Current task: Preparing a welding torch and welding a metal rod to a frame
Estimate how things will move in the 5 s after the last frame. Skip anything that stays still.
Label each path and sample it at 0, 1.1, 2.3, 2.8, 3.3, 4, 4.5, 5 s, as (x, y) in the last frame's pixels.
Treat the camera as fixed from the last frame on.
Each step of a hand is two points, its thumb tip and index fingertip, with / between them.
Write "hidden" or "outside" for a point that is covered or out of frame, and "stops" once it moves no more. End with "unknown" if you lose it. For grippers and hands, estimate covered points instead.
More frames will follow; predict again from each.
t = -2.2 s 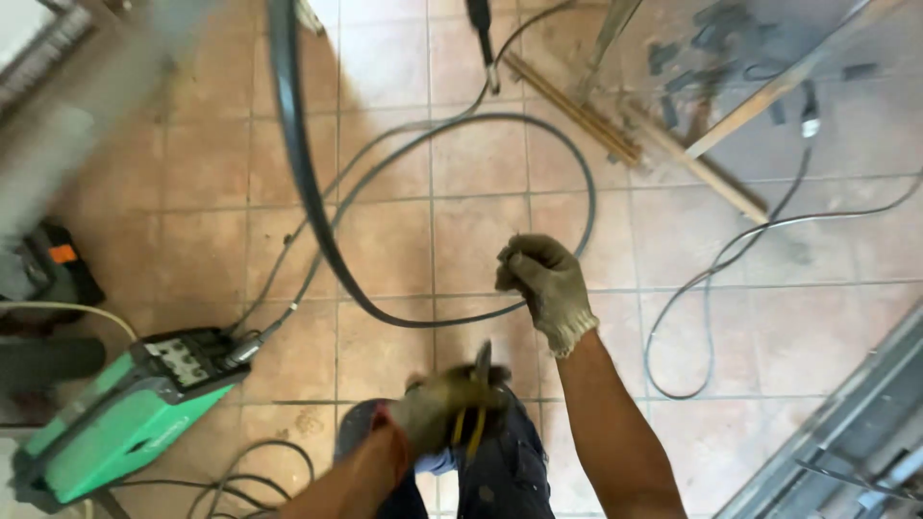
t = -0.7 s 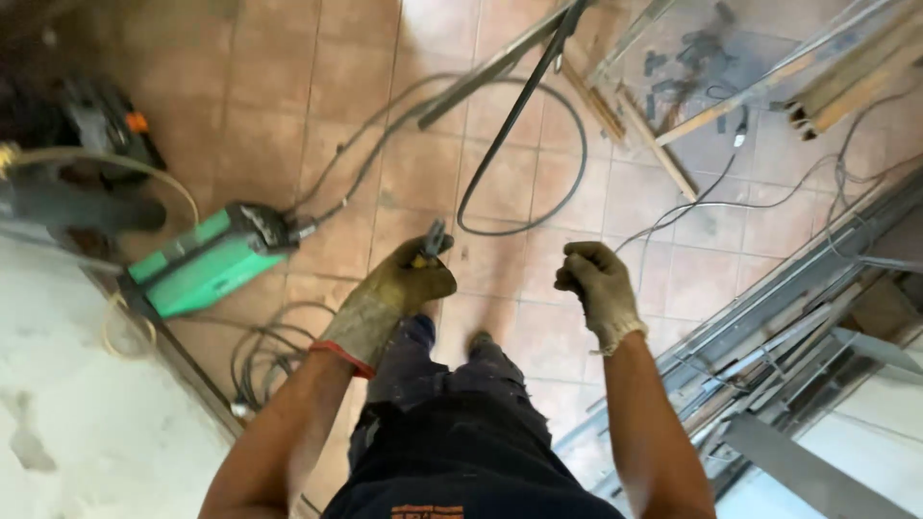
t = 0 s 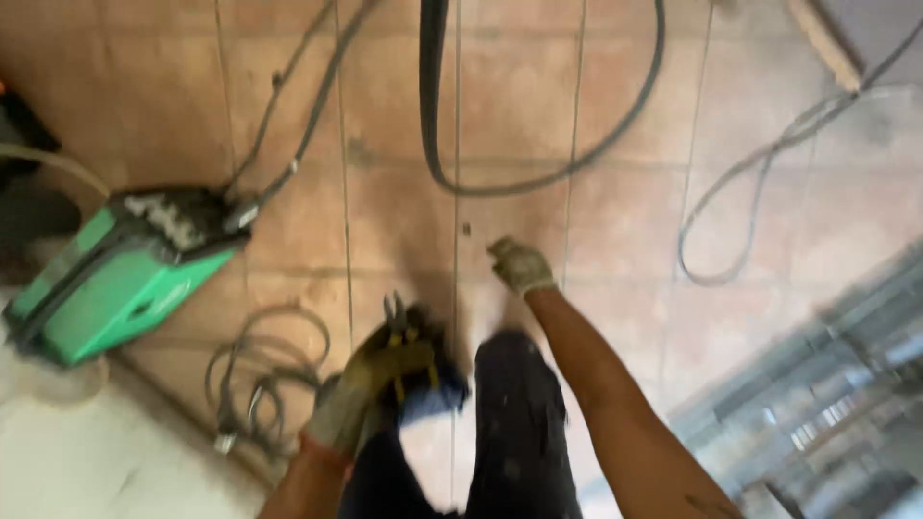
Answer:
yellow-handled pliers: (402, 343) outside hidden hidden hidden hidden hidden outside
small square metal tab with hole: (466, 229) outside hidden hidden hidden hidden hidden hidden
right hand: (494, 260)/(491, 242) outside/(479, 495) unknown

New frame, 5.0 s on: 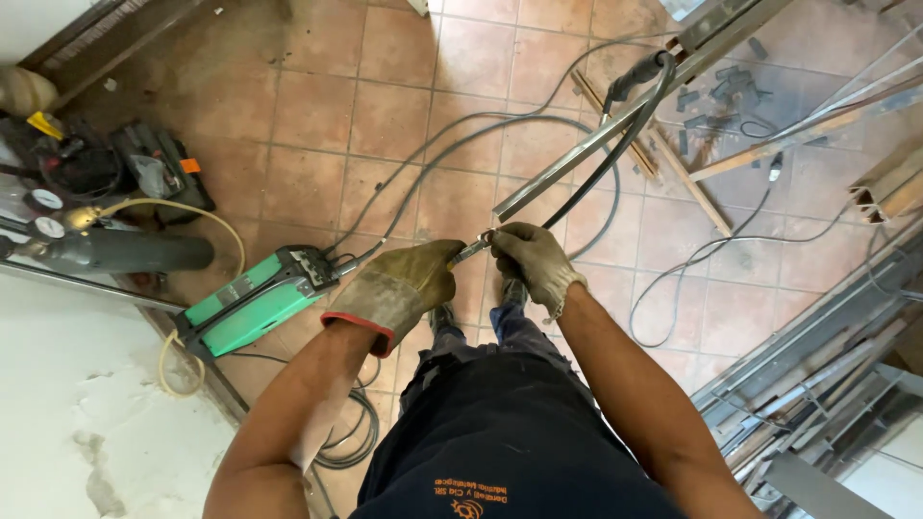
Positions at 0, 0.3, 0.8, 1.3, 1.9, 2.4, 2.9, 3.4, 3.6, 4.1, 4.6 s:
yellow-handled pliers: (466, 252) (464, 231) (465, 220) (468, 232) stops
small square metal tab with hole: (489, 236) (490, 222) stops
left hand: (459, 283)/(444, 250) (457, 281)/(445, 247) (461, 265)/(451, 229) (461, 278)/(455, 241) (464, 269)/(460, 225) (471, 267)/(460, 234) (463, 271)/(450, 236) (466, 269)/(456, 233) (466, 268)/(458, 231) (463, 265)/(459, 229) (469, 257)/(466, 221)
right hand: (493, 235)/(493, 234) (493, 231)/(494, 234) (494, 226)/(496, 230) (495, 225)/(498, 231) (492, 224)/(495, 232) (491, 224)/(494, 231) (514, 242)/(511, 241) (521, 245)/(518, 245) (524, 246)/(521, 247) (526, 231)/(519, 231) (535, 206)/(490, 200)

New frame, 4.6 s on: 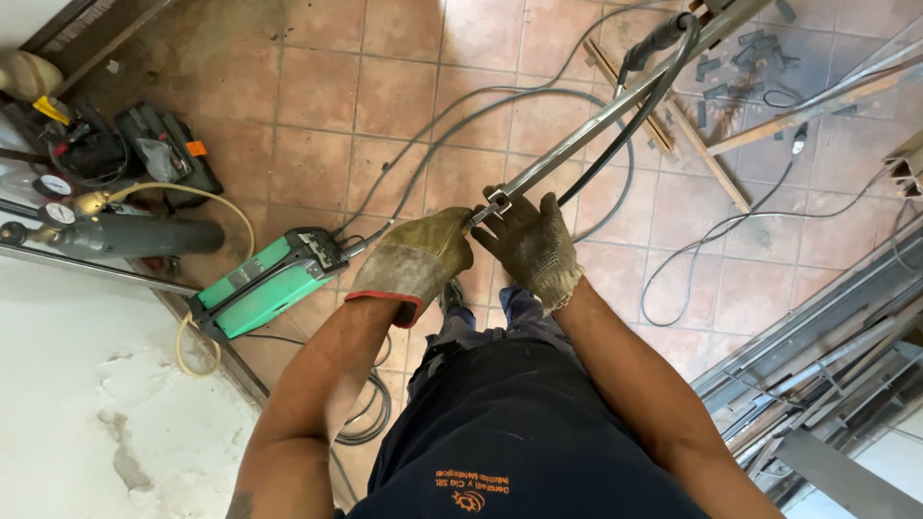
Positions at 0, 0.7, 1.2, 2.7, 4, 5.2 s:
black welding torch with hose: (648, 46) (648, 46) (648, 46) (633, 87) (621, 266) (560, 270)
left hand: (476, 244)/(473, 207) (476, 242)/(477, 205) (474, 247)/(480, 209) (440, 245)/(460, 215) (424, 256)/(439, 236) (434, 270)/(446, 247)
right hand: (544, 190)/(497, 184) (550, 185)/(498, 180) (544, 197)/(509, 195) (665, 161)/(660, 142) (600, 309)/(627, 283) (548, 312)/(571, 284)

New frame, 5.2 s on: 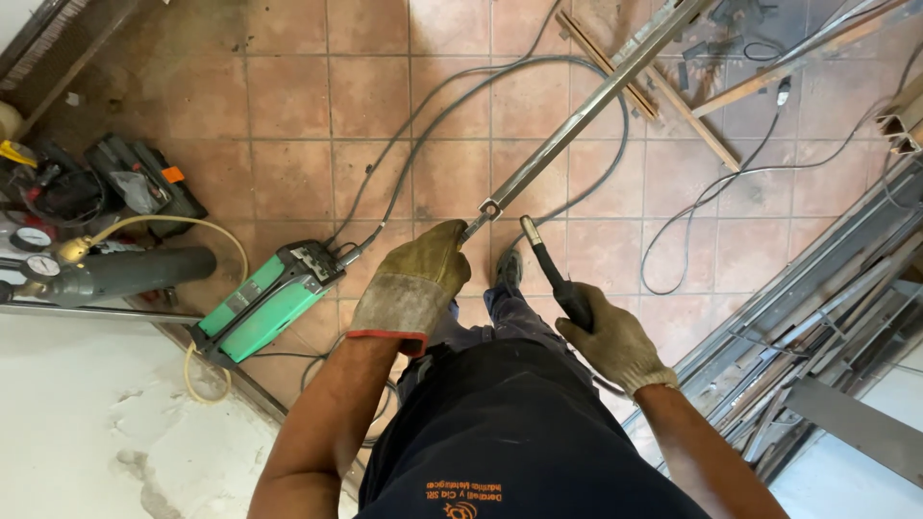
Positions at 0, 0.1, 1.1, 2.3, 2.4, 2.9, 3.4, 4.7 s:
right hand: (550, 325)/(570, 291) (550, 325)/(569, 291) (558, 323)/(575, 288) (550, 324)/(568, 288) (549, 323)/(568, 287) (553, 312)/(567, 289) (558, 308)/(567, 291) (560, 299)/(568, 296)

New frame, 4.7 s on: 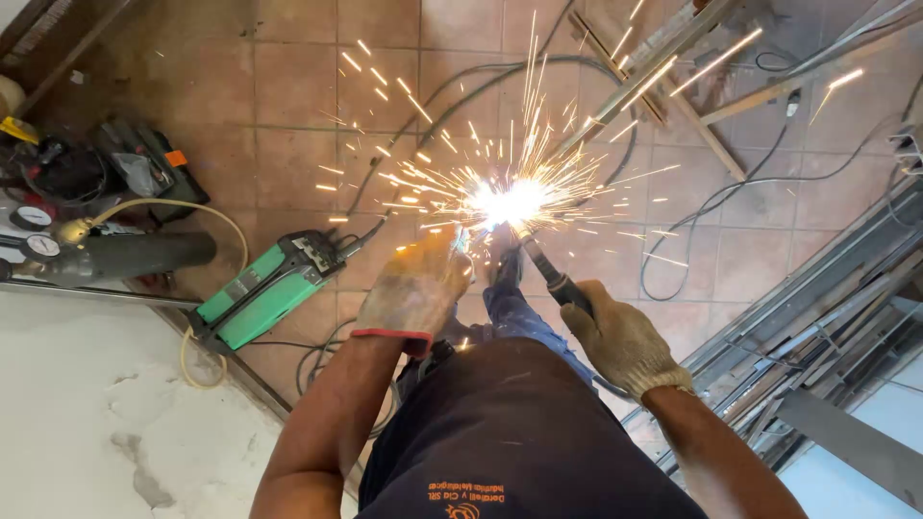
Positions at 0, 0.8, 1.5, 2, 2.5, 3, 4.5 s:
yellow-handled pliers: (463, 238) (480, 227) (479, 227) (477, 230) (476, 229) (547, 285) (477, 341)
black welding torch with hose: (552, 278) (549, 286) (523, 268) (515, 273) (563, 277) (588, 285) (491, 310)
left hand: (446, 283)/(445, 253) (445, 284)/(442, 254) (443, 285)/(438, 253) (454, 276)/(447, 236) (461, 291)/(451, 245) (555, 317)/(543, 248) (472, 272)/(484, 264)
right hand: (565, 307)/(573, 303) (567, 330)/(572, 309) (539, 313)/(557, 288) (523, 316)/(547, 292) (564, 323)/(584, 300) (535, 339)/(564, 297) (524, 186)/(492, 195)

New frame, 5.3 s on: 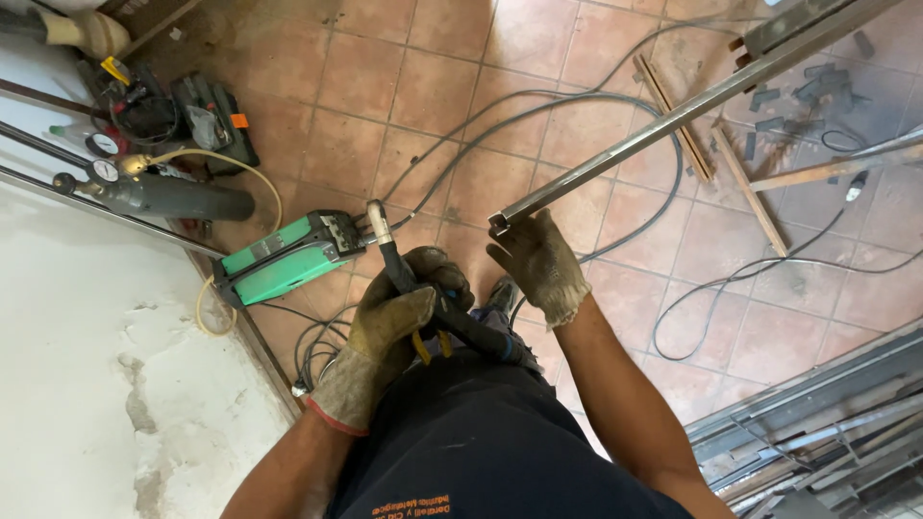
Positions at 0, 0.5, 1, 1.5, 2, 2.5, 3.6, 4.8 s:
yellow-handled pliers: (428, 334) (428, 340) (428, 328) (456, 248) (407, 184) (459, 258) (439, 246) (436, 248)
black welding torch with hose: (424, 296) (424, 299) (426, 285) (599, 107) (596, 51) (635, 74) stops
left hand: (440, 272)/(450, 251) (432, 297)/(447, 266) (442, 290)/(447, 250) (502, 197)/(519, 189) (403, 104)/(444, 113) (480, 177)/(492, 172) (507, 211)/(484, 216) (583, 189)/(565, 206)
right hand: (544, 209)/(508, 214) (526, 202)/(504, 210) (556, 310)/(538, 288) (603, 214)/(633, 168) (556, 119)/(580, 82) (415, 256)/(438, 256) (401, 243)/(440, 252) (403, 241)/(433, 251)

